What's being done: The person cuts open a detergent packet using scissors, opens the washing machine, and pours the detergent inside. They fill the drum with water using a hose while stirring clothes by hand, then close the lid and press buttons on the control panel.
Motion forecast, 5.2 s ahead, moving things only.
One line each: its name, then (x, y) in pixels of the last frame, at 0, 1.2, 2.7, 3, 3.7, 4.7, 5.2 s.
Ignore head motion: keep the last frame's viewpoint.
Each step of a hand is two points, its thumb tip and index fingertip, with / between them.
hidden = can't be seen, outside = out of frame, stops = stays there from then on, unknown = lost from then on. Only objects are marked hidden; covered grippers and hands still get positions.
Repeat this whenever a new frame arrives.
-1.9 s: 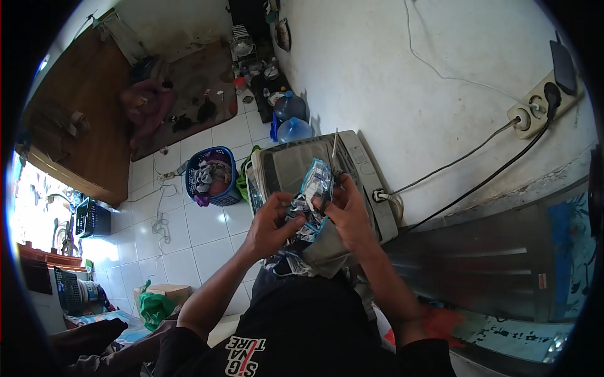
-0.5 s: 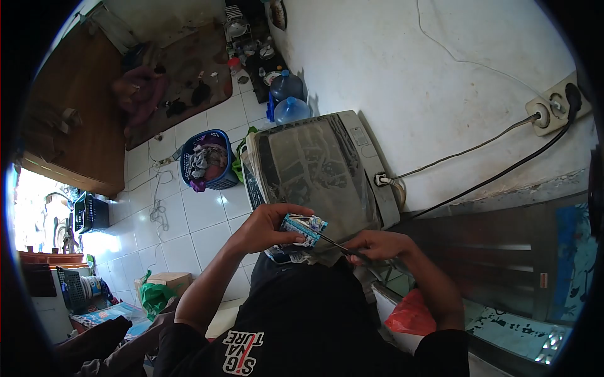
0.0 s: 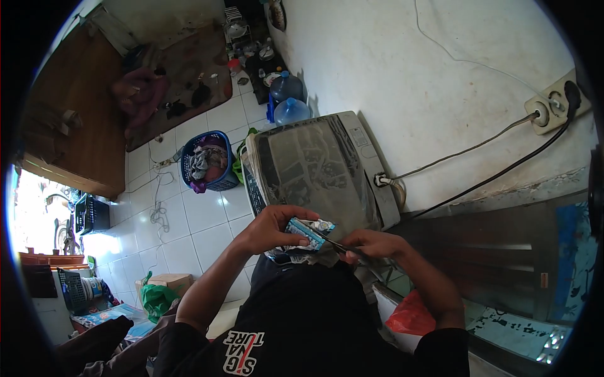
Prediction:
black-handled scissors: (341, 247) (389, 225) hidden hidden hidden (368, 217) hidden
single blue detergent sachet: (312, 229) (272, 228) (206, 342) (241, 360) (230, 336) (272, 207) (375, 156)
strip of blue detergent sachets: (294, 253) (271, 248) (223, 330) (188, 360) stops
plastic-covered washing machine lid: (310, 177) (310, 177) (310, 177) (310, 177) (310, 177) (291, 190) (361, 149)
left hand: (307, 239)/(315, 213) (274, 239)/(278, 211) (215, 347)/(208, 344) (244, 361)/(239, 358) (236, 339)/(228, 337) (297, 235)/(276, 208) (389, 205)/(383, 160)
right hand: (344, 252)/(346, 261) (383, 227)/(391, 226) (196, 349)/(185, 358) outside (212, 329)/(205, 329) (345, 253)/(351, 242) (355, 240)/(357, 242)

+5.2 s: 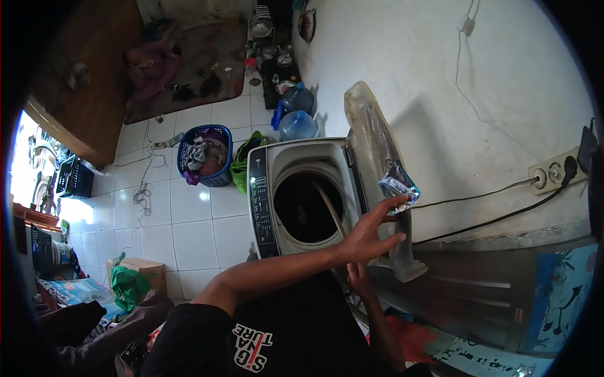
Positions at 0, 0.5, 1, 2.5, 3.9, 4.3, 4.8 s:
single blue detergent sachet: (399, 189) (329, 214) (311, 207) (341, 214) (302, 209) (310, 185) (323, 202)
plastic-covered washing machine lid: (381, 179) (397, 175) stops
brownish water hose: (336, 219) (336, 208) (331, 192) (317, 230) (303, 238) stops
left hand: (403, 235)/(405, 194) (324, 215)/(326, 209) (309, 206)/(310, 202) (301, 195)/(305, 200) (293, 212)/(296, 219) stops
right hand: (350, 261)/(350, 264) (348, 242)/(352, 233) (334, 210)/(336, 192) (343, 214)/(337, 209) (311, 210)/(305, 204) (319, 186)/(315, 185) (328, 196)/(327, 195)

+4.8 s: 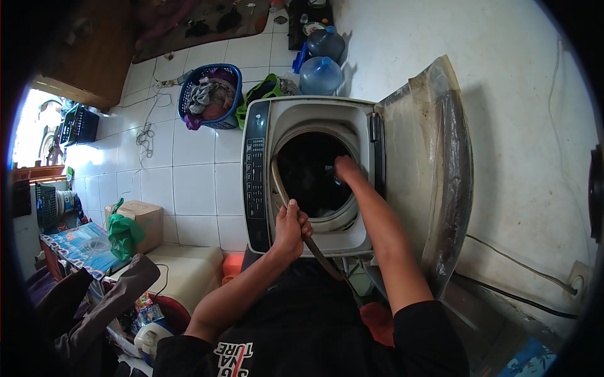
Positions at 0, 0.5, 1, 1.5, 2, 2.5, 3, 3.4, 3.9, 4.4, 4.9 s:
single blue detergent sachet: (333, 173) (324, 178) (321, 187) (320, 180) (319, 172) (313, 171) (309, 171) (311, 170) (311, 171) (313, 172) (313, 176)
brownish water hose: (298, 229) (299, 221) (300, 223) (306, 225) (307, 223) (315, 223) (314, 223) (312, 205) stops
left hand: (294, 198)/(297, 207) (305, 209)/(308, 220) (308, 217)/(310, 227) (315, 226)/(317, 236) (317, 229)/(320, 237) (327, 234)/(330, 242) (325, 228)/(327, 237) (320, 206)/(322, 218) (318, 200)/(322, 211) unknown
right hand: (341, 168)/(340, 166) (332, 178)/(332, 176) (328, 185)/(328, 180) (325, 184)/(328, 183) (315, 179)/(314, 181) (309, 174)/(311, 173) (311, 179)/(313, 178) (313, 173)/(313, 171) (313, 170)/(314, 169) (314, 172)/(315, 170) (316, 175)/(317, 171)

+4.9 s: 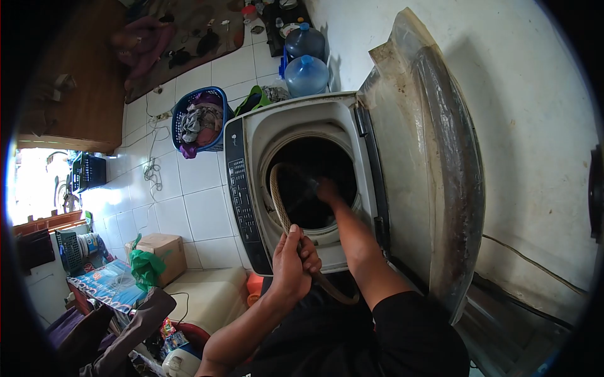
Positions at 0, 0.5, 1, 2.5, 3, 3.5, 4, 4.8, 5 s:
single blue detergent sachet: (312, 184) (309, 185) (324, 188) (327, 185) (337, 214) (443, 348) hidden hidden hidden
brownish water hose: (286, 225) (285, 227) (290, 243) (288, 240) (289, 255) (295, 253) (293, 256) (308, 254) (310, 258)
left hand: (294, 224)/(301, 235) (291, 226)/(298, 237) (297, 235)/(299, 244) (291, 221)/(290, 231) (286, 206)/(286, 219) (292, 200)/(292, 215) (288, 204)/(289, 218) (311, 214)/(309, 225) (312, 217)/(309, 229)
right hand: (316, 183)/(316, 178) (316, 187)/(313, 184) (329, 191)/(330, 191) (325, 188)/(330, 191) (338, 223)/(340, 226) (445, 349)/(449, 349) (425, 340)/(423, 340) (413, 350)/(416, 350) (388, 337)/(388, 340)

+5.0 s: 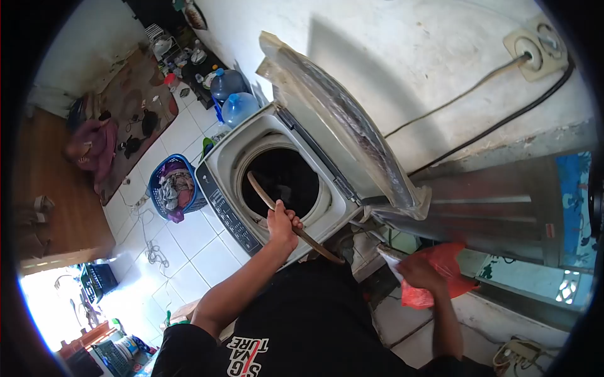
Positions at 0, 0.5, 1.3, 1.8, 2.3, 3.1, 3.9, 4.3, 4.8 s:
brownish water hose: (293, 228) (293, 193) (307, 178) (288, 201) (287, 195) (296, 184) (292, 195) (291, 216) (292, 209)
left hand: (279, 197)/(281, 207) (305, 203)/(309, 199) (279, 194)/(285, 191) (270, 190)/(271, 189) (268, 184)/(265, 184) (269, 178)/(273, 177) (270, 175)/(283, 179) (262, 177)/(271, 179) (277, 190)/(292, 194)
right hand: (398, 264)/(403, 268) (273, 172)/(280, 184) (314, 189)/(320, 189) (305, 213)/(313, 217) (308, 210)/(315, 217) (317, 204)/(324, 212) (306, 215)/(314, 218) (289, 193)/(290, 203) (275, 164)/(270, 170)

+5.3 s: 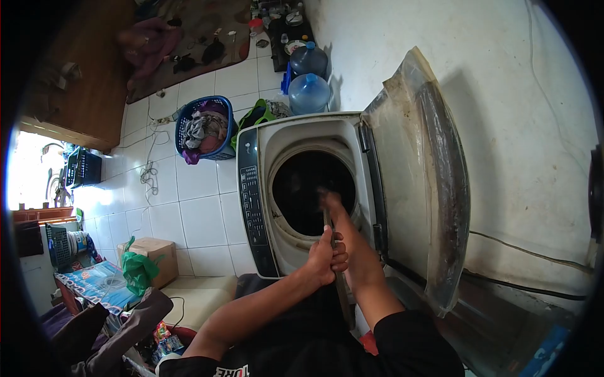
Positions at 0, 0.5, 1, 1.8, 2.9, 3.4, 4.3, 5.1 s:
brownish water hose: (333, 250) (325, 266) (332, 265) (334, 245) (346, 213) (355, 212) (343, 216) (354, 223)
left hand: (329, 224)/(340, 236) (312, 225)/(326, 236) (320, 217)/(333, 230) (318, 190)/(331, 202) (318, 239)/(314, 231) (318, 249)/(312, 244) (315, 242)/(312, 238) (315, 242)/(312, 239)
right hand: (322, 185)/(318, 188) (305, 196)/(298, 196) (320, 190)/(314, 190) (348, 202)/(342, 199) (353, 236)/(355, 246) (359, 240)/(362, 248) (360, 238)/(364, 248) (362, 243)/(370, 255)

